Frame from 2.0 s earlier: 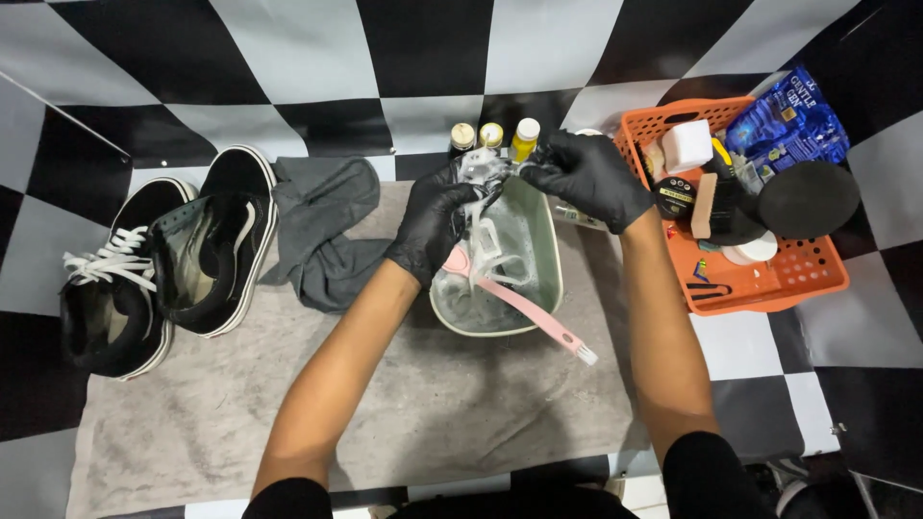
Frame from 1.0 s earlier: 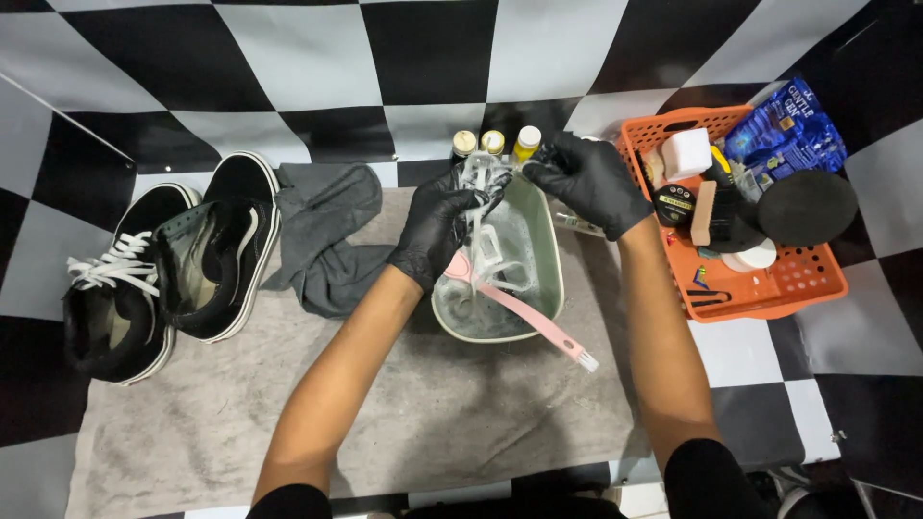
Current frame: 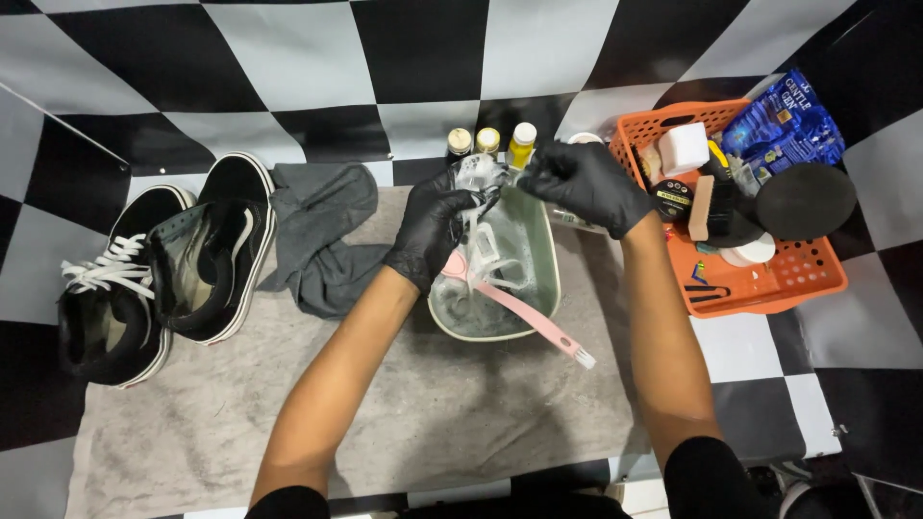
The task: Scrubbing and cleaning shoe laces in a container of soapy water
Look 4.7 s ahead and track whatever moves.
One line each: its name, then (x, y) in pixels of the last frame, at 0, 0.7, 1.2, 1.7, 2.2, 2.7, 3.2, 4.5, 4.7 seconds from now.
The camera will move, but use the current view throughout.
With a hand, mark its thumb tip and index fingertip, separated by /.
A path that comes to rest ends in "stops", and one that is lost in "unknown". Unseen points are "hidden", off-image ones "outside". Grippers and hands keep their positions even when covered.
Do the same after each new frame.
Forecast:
left hand: (495, 190)/(490, 163) (494, 202)/(476, 149) (496, 208)/(491, 170) (504, 209)/(495, 170) (493, 202)/(489, 170) (501, 206)/(489, 163) (500, 205)/(489, 167) (501, 197)/(486, 159) (502, 200)/(486, 157)
right hand: (518, 192)/(528, 179) (550, 188)/(561, 178) (524, 199)/(534, 186) (528, 198)/(536, 185) (522, 199)/(531, 185) (529, 197)/(536, 184) (519, 190)/(531, 178) (526, 191)/(533, 180) (520, 188)/(531, 170)

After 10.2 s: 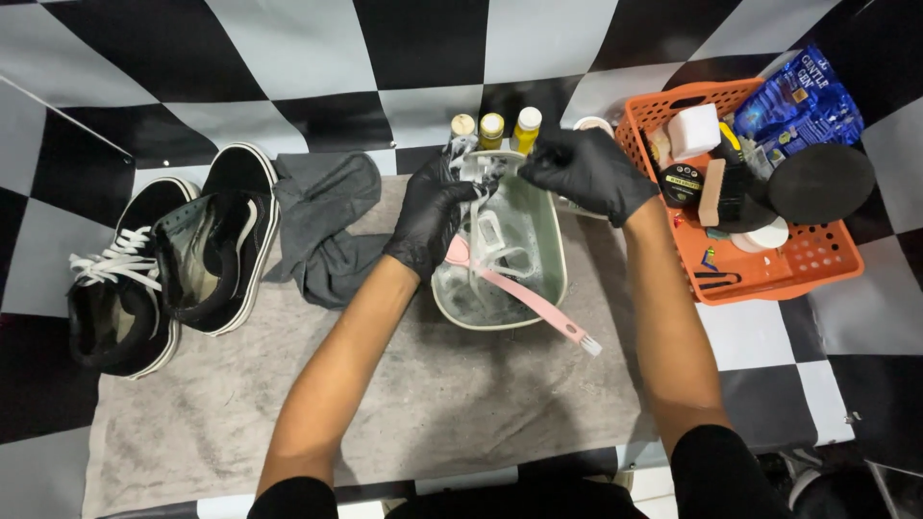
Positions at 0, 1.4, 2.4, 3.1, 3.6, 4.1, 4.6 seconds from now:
left hand: (502, 185)/(481, 143) (497, 185)/(474, 133) (498, 187)/(479, 137) (504, 196)/(501, 164) (508, 193)/(494, 156) stops
right hand: (521, 176)/(532, 163) (526, 191)/(535, 172) (526, 182)/(537, 166) (549, 186)/(555, 169) (536, 181)/(546, 164) (534, 188)/(544, 175) (535, 187)/(543, 176)

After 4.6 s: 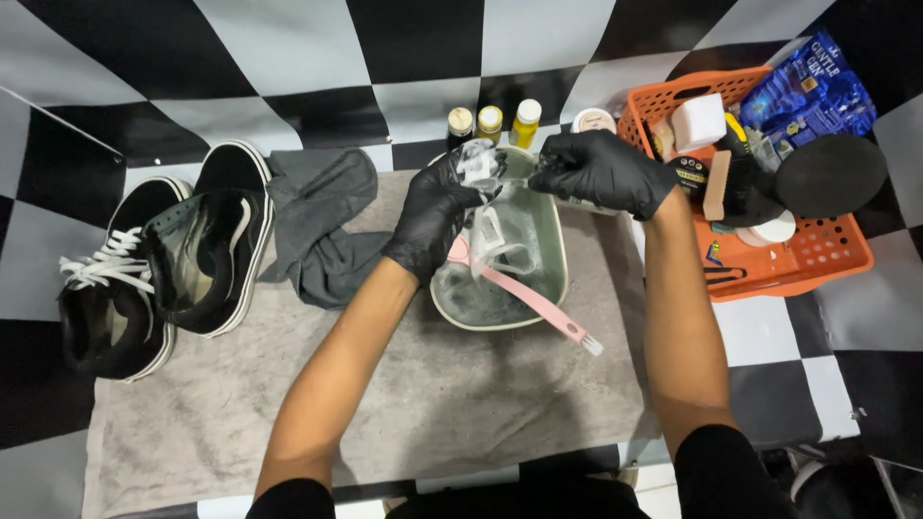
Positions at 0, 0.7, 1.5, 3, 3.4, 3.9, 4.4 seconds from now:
right hand: (536, 184)/(544, 172) (535, 169)/(547, 157) (539, 164)/(546, 141) (536, 179)/(547, 171) (536, 165)/(547, 153) (528, 169)/(543, 155) (534, 173)/(549, 158)

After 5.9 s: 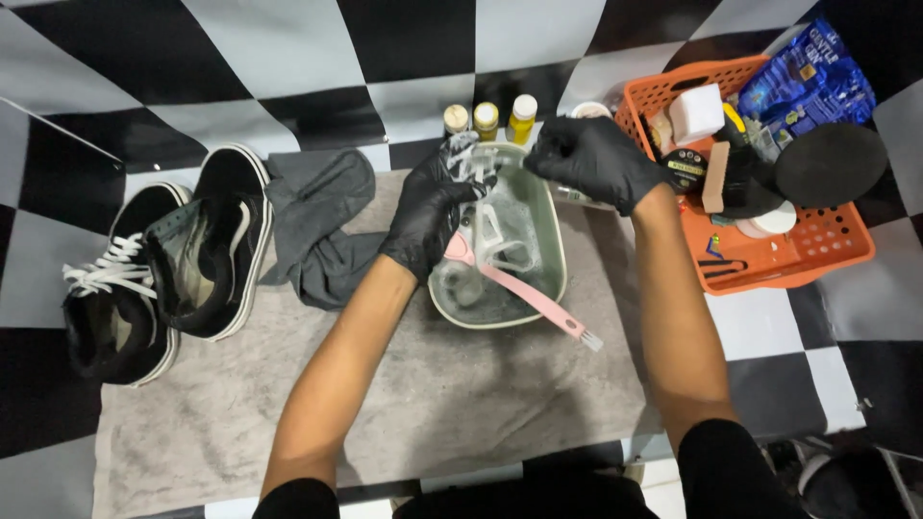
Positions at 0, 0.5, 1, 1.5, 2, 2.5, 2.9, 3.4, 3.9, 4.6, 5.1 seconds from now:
left hand: (494, 187)/(473, 136) (500, 189)/(478, 134) (496, 183)/(475, 135) (486, 168)/(480, 145) (504, 192)/(493, 148) (505, 193)/(490, 153) (499, 193)/(485, 151) (493, 198)/(481, 149) (497, 188)/(486, 151) stops

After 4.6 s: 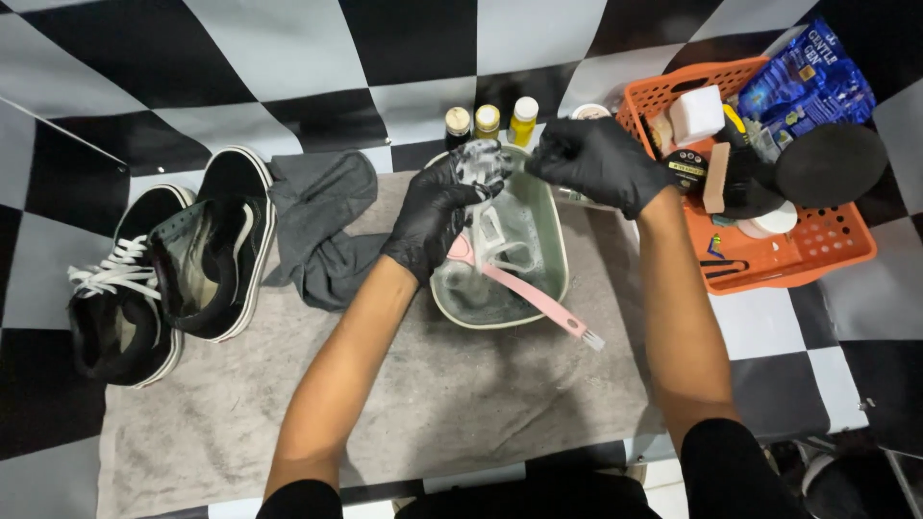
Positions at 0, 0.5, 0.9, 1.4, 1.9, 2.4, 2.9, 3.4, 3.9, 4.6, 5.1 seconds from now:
left hand: (501, 186)/(492, 147) (501, 192)/(488, 149) (503, 194)/(490, 152) (501, 194)/(489, 150) (502, 190)/(488, 146) (499, 192)/(483, 147) (501, 191)/(487, 141) (504, 191)/(481, 135) stops

